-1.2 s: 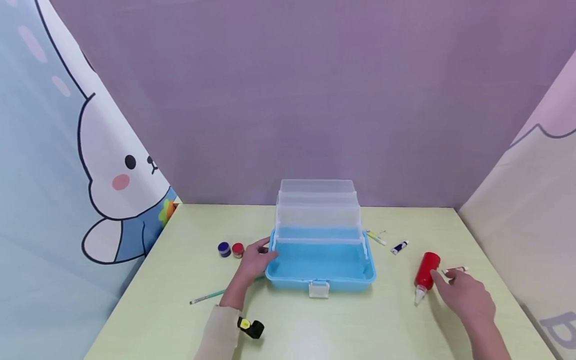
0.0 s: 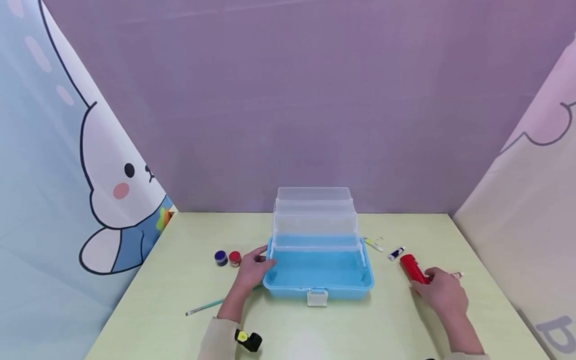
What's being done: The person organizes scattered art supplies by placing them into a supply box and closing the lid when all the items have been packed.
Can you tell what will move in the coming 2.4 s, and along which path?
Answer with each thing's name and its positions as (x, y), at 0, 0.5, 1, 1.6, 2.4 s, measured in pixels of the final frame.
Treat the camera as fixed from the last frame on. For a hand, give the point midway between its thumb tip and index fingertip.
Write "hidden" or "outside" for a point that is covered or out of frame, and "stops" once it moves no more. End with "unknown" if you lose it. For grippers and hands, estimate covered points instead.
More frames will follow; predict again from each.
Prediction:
red squeeze bottle: (414, 271) (414, 276) (415, 276) (417, 270) (405, 256)
right hand: (419, 279) (421, 286) (422, 286) (426, 280) (415, 267)

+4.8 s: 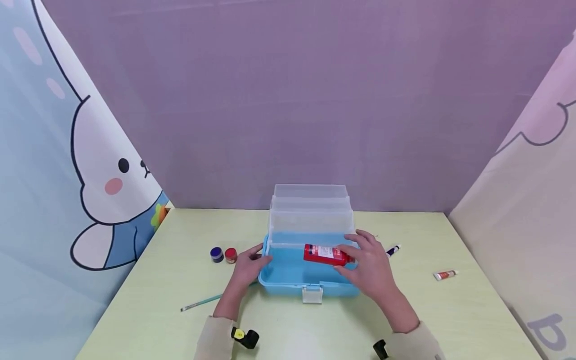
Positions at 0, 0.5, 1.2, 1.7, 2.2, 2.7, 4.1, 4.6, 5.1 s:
red squeeze bottle: (328, 256) (323, 260) (318, 268) (323, 264) stops
right hand: (336, 259) (332, 263) (330, 258) (338, 257) (346, 261) (358, 262) (392, 264) (409, 264) (430, 263)

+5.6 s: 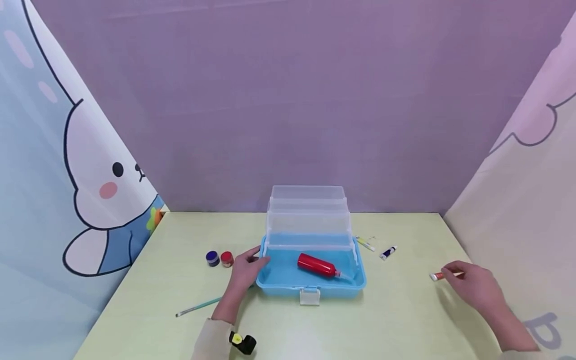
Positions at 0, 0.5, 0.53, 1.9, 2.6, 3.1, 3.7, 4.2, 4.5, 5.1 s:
orange paint tube: (439, 276) (439, 276) (439, 276) (439, 276) (440, 274) (439, 272) (440, 271) (437, 265) (431, 261) (423, 251)
right hand: (443, 271) (447, 272) (448, 272) (457, 275) (450, 276) (451, 278) (451, 278) (449, 272) (444, 268) (437, 259)

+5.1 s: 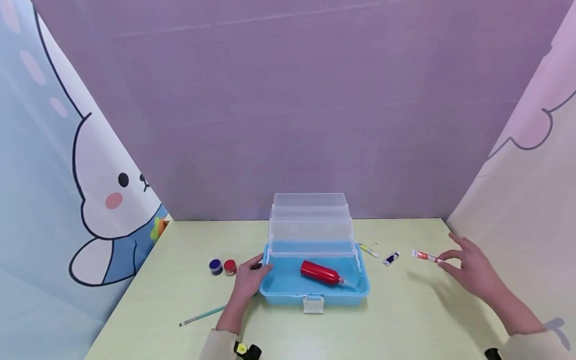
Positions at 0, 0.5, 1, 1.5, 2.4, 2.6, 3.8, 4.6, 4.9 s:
orange paint tube: (426, 256) (409, 248) (392, 241) (379, 236) (363, 233) (360, 232) (337, 231) (330, 240) (331, 241)
right hand: (440, 263) (420, 254) (403, 247) (391, 242) (374, 237) (370, 237) (347, 235) (341, 231) (346, 229)

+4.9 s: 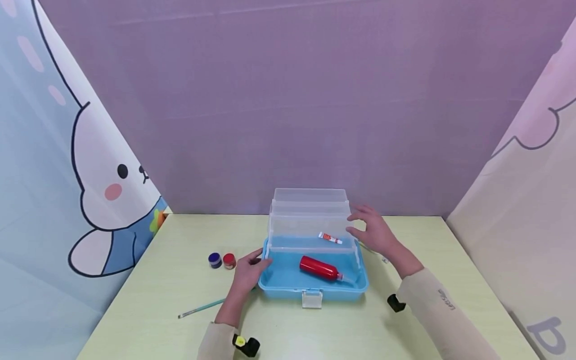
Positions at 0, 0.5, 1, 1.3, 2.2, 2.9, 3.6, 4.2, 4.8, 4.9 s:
right hand: (346, 226) (357, 231) (368, 234) (374, 236) (388, 240) (398, 247) (397, 251) stops

